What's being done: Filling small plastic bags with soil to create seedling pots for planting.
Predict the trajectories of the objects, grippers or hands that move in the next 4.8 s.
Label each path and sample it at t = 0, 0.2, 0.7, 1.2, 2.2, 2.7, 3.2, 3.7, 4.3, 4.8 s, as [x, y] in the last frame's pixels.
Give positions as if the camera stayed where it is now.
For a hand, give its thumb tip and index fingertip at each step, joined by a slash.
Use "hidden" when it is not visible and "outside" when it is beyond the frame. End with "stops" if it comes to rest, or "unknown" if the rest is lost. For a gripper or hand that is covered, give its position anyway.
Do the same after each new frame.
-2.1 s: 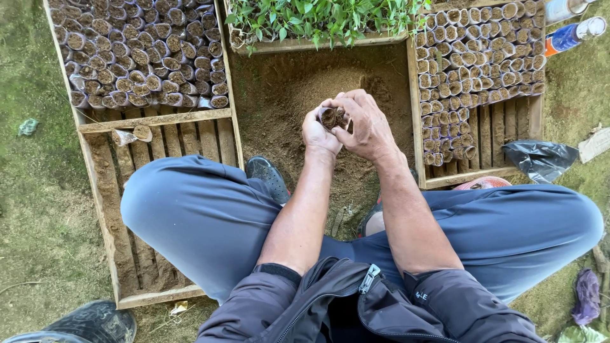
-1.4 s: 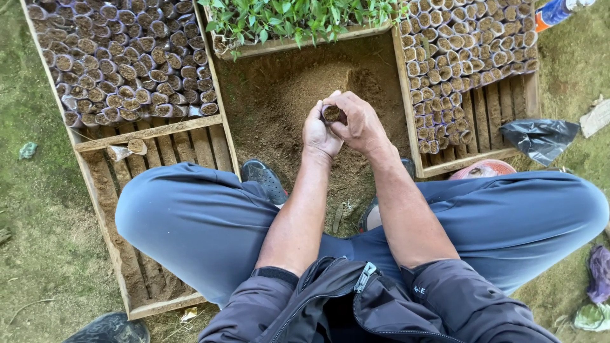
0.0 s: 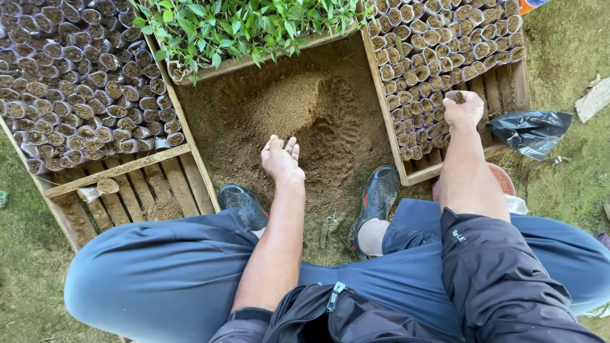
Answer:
small soil-filled plastic bag: [457, 98] [451, 95] [448, 97] [446, 97] [446, 97] [435, 97] stops
left hand: [271, 136]/[271, 140] [270, 136]/[270, 140] [268, 137]/[269, 141] [269, 137]/[270, 142] [271, 137]/[271, 143] [264, 131]/[283, 132] [310, 132]/[310, 133] [323, 127]/[316, 134] [324, 132]/[322, 133] [326, 127]/[322, 133]
right hand: [445, 101]/[448, 95] [440, 102]/[443, 94] [446, 97]/[449, 94] [446, 95]/[446, 96] [455, 98]/[449, 97] [473, 103]/[470, 106] [489, 192]/[484, 180] [453, 172]/[465, 174] [476, 184]/[476, 186] [448, 186]/[453, 180]

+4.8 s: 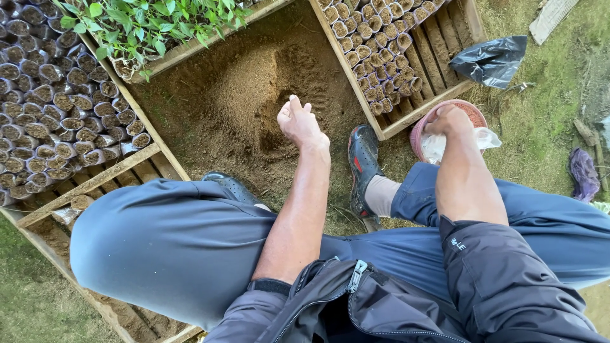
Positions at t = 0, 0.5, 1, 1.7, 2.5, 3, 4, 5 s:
small clear plastic seedling bag: hidden hidden [354, 105] [302, 103] [236, 100] [229, 107] [234, 121] [246, 118]
left hand: [293, 96]/[291, 103] [292, 97]/[292, 104] [324, 89]/[344, 97] [236, 94]/[249, 98] [216, 103]/[227, 102] [233, 108]/[229, 108] [227, 118]/[223, 123] [247, 125]/[249, 122]
right hand: [429, 133]/[433, 126] [452, 120]/[452, 117] [365, 103]/[360, 103] [261, 124]/[259, 119] [244, 85]/[245, 92] [236, 87]/[243, 93] [246, 114]/[246, 114] [254, 107]/[251, 102]

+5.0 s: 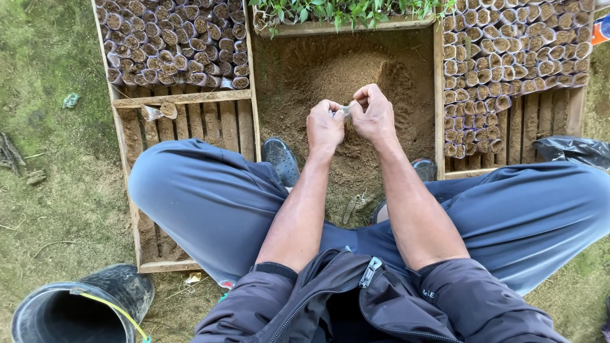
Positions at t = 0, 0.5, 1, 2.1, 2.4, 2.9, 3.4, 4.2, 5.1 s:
small clear plastic seedling bag: [344, 111] [345, 103] [341, 108] [336, 103] [340, 100] [339, 103] [337, 100] [337, 101] [322, 105]
left hand: [343, 116]/[346, 115] [332, 106]/[336, 110] [340, 106]/[334, 110] [330, 97]/[330, 102] [320, 90]/[343, 91] [319, 89]/[341, 97] [325, 91]/[342, 93] [320, 89]/[338, 96] [306, 93]/[325, 96]
right hand: [356, 105]/[356, 100] [358, 102]/[358, 98] [353, 104]/[352, 101] [341, 113]/[341, 106] [340, 110]/[348, 109] [347, 111]/[344, 104] [339, 108]/[343, 107] [341, 114]/[340, 96] [353, 135]/[355, 136]

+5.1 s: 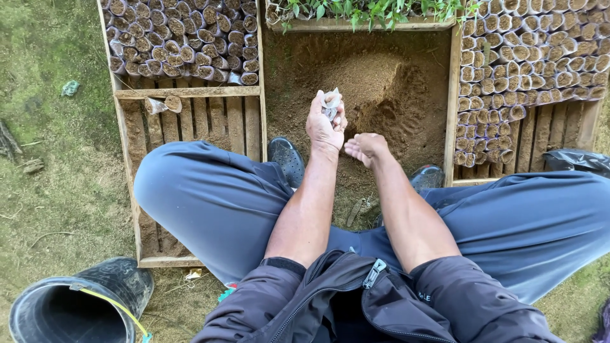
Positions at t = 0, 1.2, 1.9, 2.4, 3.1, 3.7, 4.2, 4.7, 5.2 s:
small clear plastic seedling bag: [332, 104] [356, 114] [358, 115] [358, 113] [358, 110] [357, 106] [355, 106] [354, 105] [343, 103]
left hand: [316, 91]/[336, 95] [344, 99]/[357, 111] [348, 97]/[362, 107] [348, 96]/[360, 110] [347, 95]/[360, 106] [346, 90]/[357, 104] [343, 86]/[356, 99] [340, 88]/[356, 100] [327, 89]/[351, 96]
right hand: [359, 135]/[361, 136] [382, 105]/[379, 96] [378, 113]/[368, 105] [387, 103]/[371, 99] [369, 117]/[359, 110] [362, 118]/[369, 116] [357, 120]/[363, 114] [359, 100]/[364, 100] [374, 124]/[387, 113]

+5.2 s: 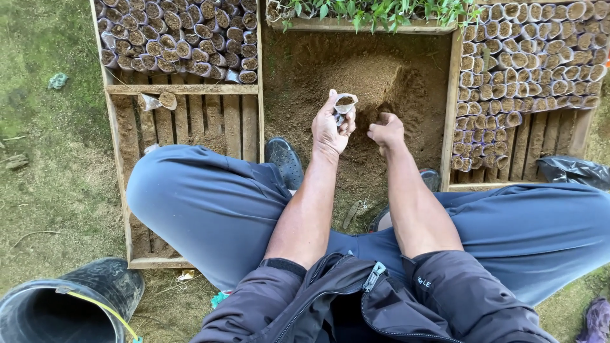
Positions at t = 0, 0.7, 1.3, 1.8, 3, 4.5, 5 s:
small clear plastic seedling bag: [344, 105] [355, 108] [364, 115] [361, 113] [362, 102] [360, 109] [336, 95]
left hand: [329, 91]/[352, 98] [343, 94]/[358, 104] [357, 96]/[366, 112] [353, 95]/[364, 110] [335, 85]/[365, 97] [342, 87]/[365, 99] [314, 81]/[342, 86]
right hand: [372, 126]/[385, 116] [382, 116]/[382, 110] [380, 112]/[368, 110] [382, 109]/[372, 108] [367, 110]/[371, 109] [370, 127]/[373, 122] [391, 92]/[390, 83]

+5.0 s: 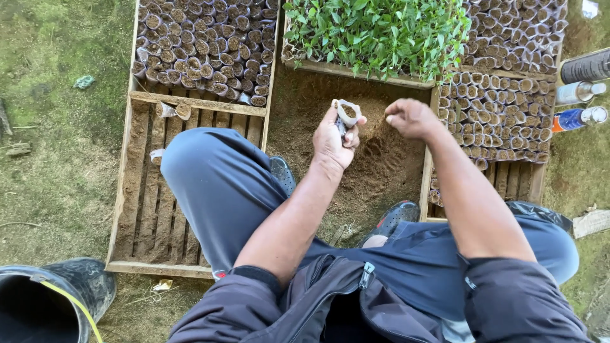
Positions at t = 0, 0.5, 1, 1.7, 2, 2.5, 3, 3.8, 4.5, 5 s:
small clear plastic seedling bag: [347, 114] [343, 110] [345, 106] [371, 124] [377, 128] [372, 128] [360, 122] [360, 122] [363, 120] [356, 120]
left hand: [330, 100]/[353, 108] [327, 97]/[350, 101] [330, 96]/[351, 101] [357, 111]/[375, 119] [361, 113]/[380, 122] [359, 114]/[376, 120] [346, 111]/[364, 117] [345, 108]/[366, 109] [349, 108]/[365, 113] [339, 107]/[358, 110]
right hand: [389, 124]/[389, 117] [372, 138]/[375, 123] [371, 141]/[371, 136] [397, 114]/[387, 110] [397, 126]/[382, 123] [392, 126]/[375, 124] [384, 118]/[362, 119] [370, 128]/[368, 126] [371, 127]/[369, 126] [400, 103]/[392, 100]

